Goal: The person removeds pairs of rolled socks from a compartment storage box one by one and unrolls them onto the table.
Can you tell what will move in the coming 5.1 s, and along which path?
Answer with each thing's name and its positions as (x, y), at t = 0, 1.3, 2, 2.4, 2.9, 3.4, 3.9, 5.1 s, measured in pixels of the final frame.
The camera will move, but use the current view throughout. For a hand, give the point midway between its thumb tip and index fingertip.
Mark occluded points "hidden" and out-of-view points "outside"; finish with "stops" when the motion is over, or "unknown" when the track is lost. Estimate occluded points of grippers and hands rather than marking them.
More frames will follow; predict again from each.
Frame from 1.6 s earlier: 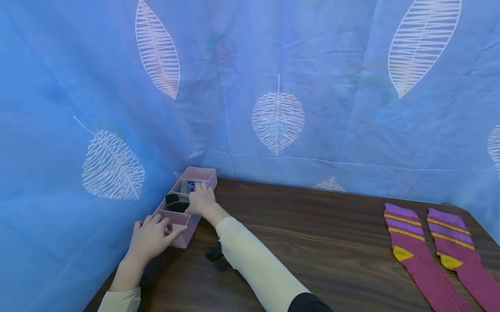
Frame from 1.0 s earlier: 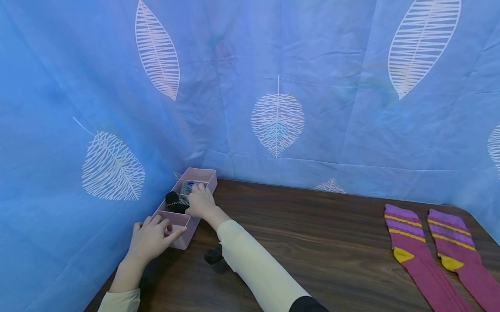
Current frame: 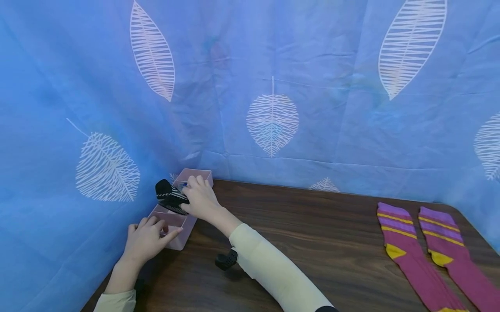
black and white striped sock: (170, 196) (226, 208) (261, 222) (273, 226) (276, 228) (279, 235) stops
left hand: (180, 232) (180, 233) (180, 234) (181, 233) (190, 219) (223, 209) (265, 229) (283, 271)
right hand: (188, 200) (243, 211) (278, 225) (292, 230) (292, 235) (293, 232) (293, 231) (288, 221)

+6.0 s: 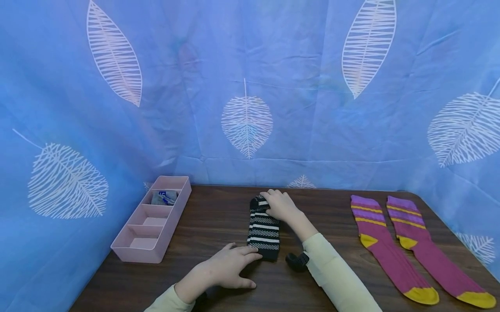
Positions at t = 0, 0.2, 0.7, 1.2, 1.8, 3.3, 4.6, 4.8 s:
black and white striped sock: (263, 225) (264, 224) (263, 224) (264, 222) (264, 219) (261, 217) (274, 211) (277, 211)
right hand: (269, 202) (270, 198) (269, 204) (274, 194) (272, 190) (273, 195) (310, 215) (315, 220)

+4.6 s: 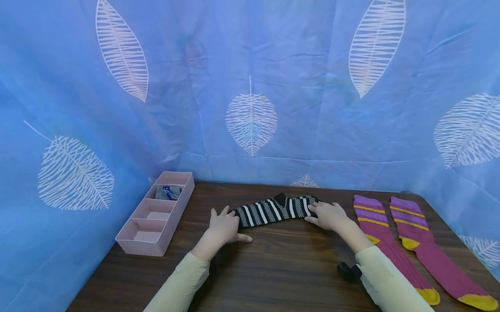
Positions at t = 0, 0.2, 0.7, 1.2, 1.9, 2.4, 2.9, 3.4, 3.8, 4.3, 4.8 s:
black and white striped sock: (277, 209) (279, 209) (286, 213) (294, 219) (304, 227) (317, 236) (330, 239) (339, 240) (340, 238) stops
black and white striped sock: hidden hidden hidden hidden hidden (348, 246) (371, 248) (375, 249) (375, 244) stops
left hand: (250, 230) (252, 223) (261, 210) (273, 204) (288, 202) (309, 208) (327, 213) (337, 211) (338, 210) (336, 208) (339, 205)
right hand: (312, 214) (317, 219) (322, 239) (320, 259) (320, 276) (323, 297) (335, 303) (343, 300) (345, 297) stops

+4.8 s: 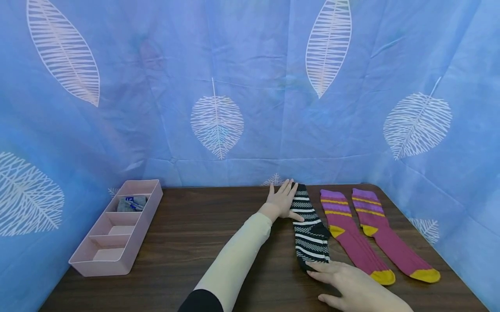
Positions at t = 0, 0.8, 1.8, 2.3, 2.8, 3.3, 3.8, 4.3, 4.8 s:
black and white striped sock: (309, 229) (298, 228) (277, 234) stops
left hand: (307, 201) (298, 194) (272, 202) unknown
right hand: (316, 287) (308, 288) (280, 293) (279, 291) (280, 287) (281, 273) (268, 263) (249, 255) (224, 250)

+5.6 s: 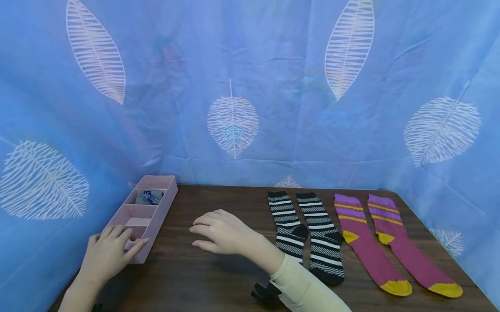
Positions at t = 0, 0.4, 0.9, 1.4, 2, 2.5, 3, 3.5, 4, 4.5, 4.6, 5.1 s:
gray rolled socks with blue label: (149, 198) (149, 198) (149, 198) (149, 198) (147, 197) (145, 197) (145, 198) (143, 196) (143, 186) (158, 183) (161, 183) (181, 188)
right hand: (198, 237) (184, 231) (173, 218) (166, 199) (161, 198) (161, 199) (159, 198) (157, 194) (156, 185) (174, 183) (177, 184) (198, 189)

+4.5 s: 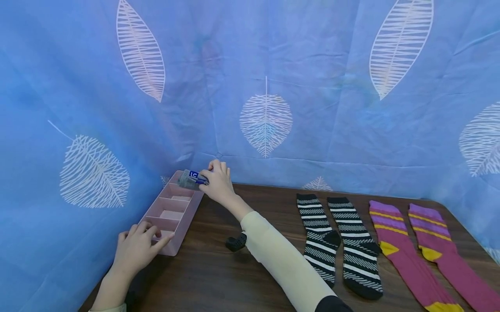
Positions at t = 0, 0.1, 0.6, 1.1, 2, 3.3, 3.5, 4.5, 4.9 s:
gray rolled socks with blue label: (191, 179) (195, 180) (214, 186) (234, 201) (253, 232) (260, 248) (261, 249) (260, 253) (262, 253)
left hand: (173, 239) (172, 238) (172, 238) (173, 238) (178, 230) (250, 225) (256, 234) (268, 241) (273, 239)
right hand: (205, 180) (208, 181) (228, 188) (248, 201) (267, 230) (273, 250) (274, 254) (271, 283) (272, 285)

